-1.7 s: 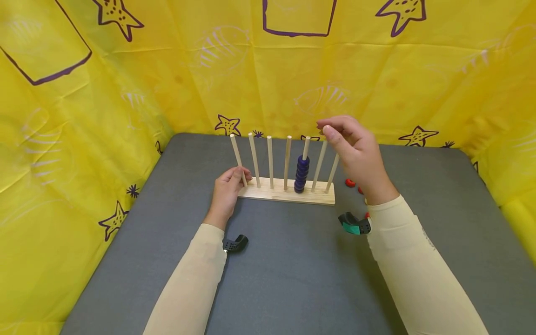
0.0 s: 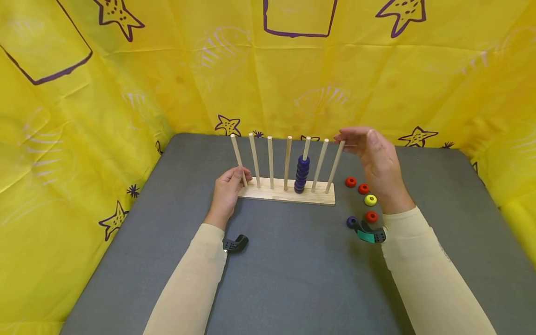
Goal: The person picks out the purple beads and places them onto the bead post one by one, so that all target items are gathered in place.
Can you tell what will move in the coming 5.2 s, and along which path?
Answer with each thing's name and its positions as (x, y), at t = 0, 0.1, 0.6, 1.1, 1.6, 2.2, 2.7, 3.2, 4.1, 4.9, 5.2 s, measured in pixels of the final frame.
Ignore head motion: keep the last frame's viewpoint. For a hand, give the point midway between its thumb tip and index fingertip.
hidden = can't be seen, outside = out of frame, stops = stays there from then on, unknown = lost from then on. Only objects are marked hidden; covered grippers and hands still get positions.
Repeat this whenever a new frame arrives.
right hand: (352, 132) (352, 133) (354, 137) (353, 139) (356, 150) (364, 169) (367, 183) (361, 198) (347, 216) stops

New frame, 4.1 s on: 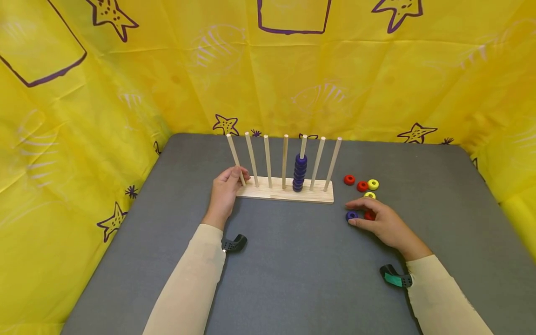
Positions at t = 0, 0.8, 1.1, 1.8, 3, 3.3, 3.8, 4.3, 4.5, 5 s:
purple bead: (352, 217) (351, 216) (352, 214) (355, 210) (356, 202) (356, 200) (354, 194) (349, 185) (346, 181) (336, 169)
right hand: (346, 214) (345, 217) (346, 216) (349, 211) (352, 204) (352, 202) (349, 197) (343, 188) (342, 184) (331, 173)

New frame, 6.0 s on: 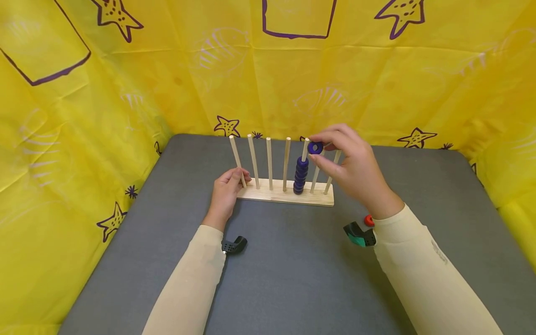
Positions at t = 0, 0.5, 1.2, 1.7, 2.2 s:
purple bead: (315, 148) (310, 139) (308, 139) (307, 139) (304, 154)
right hand: (310, 149) (303, 140) stops

